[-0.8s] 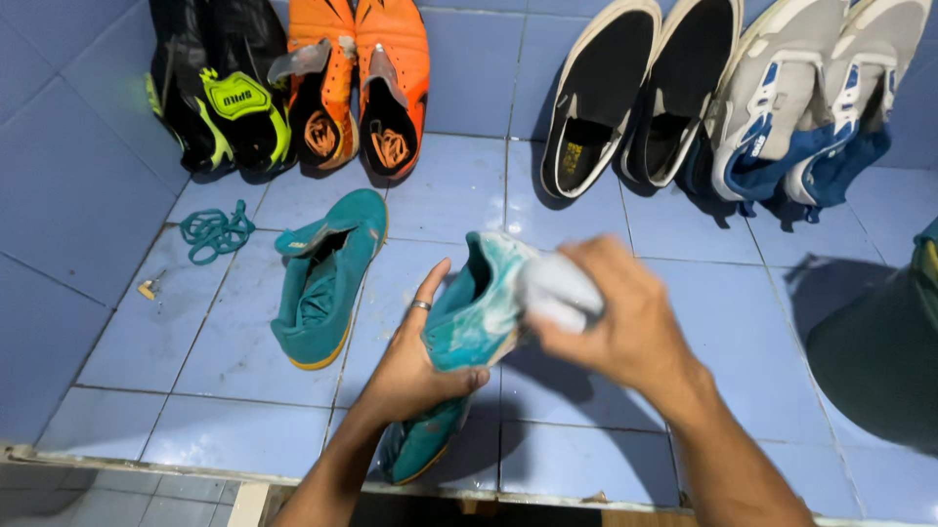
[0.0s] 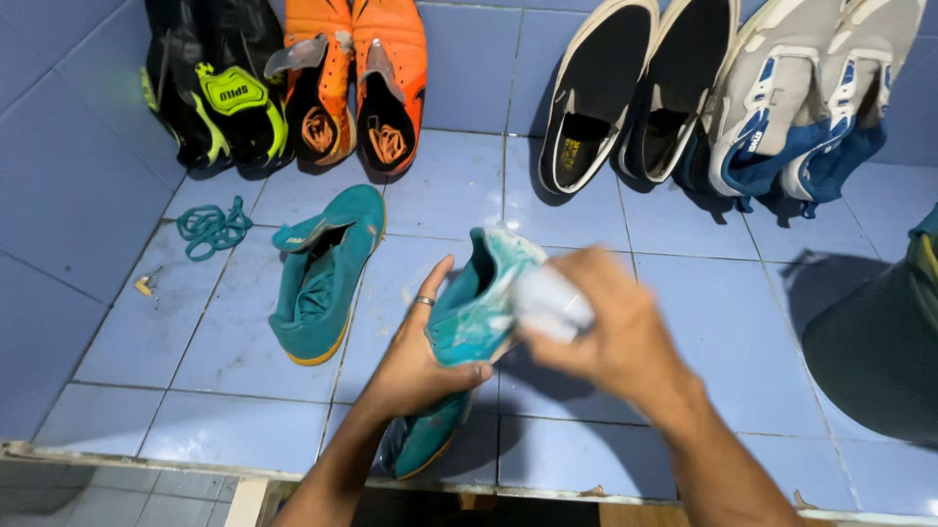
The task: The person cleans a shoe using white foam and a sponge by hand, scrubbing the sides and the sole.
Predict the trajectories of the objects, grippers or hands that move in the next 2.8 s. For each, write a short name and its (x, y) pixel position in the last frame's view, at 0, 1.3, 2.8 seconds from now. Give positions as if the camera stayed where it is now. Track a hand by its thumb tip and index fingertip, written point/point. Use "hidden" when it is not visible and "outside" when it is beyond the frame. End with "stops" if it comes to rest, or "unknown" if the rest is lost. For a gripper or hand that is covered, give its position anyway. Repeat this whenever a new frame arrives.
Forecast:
teal soapy futsal shoe: (466, 334) (456, 323) (410, 327)
white scrubbing brush: (553, 303) (571, 314) (577, 330)
left hand: (488, 377)/(447, 261) (474, 375)/(429, 251) (425, 319)/(472, 296)
right hand: (516, 341)/(539, 281) (539, 351)/(561, 294) (557, 359)/(563, 296)

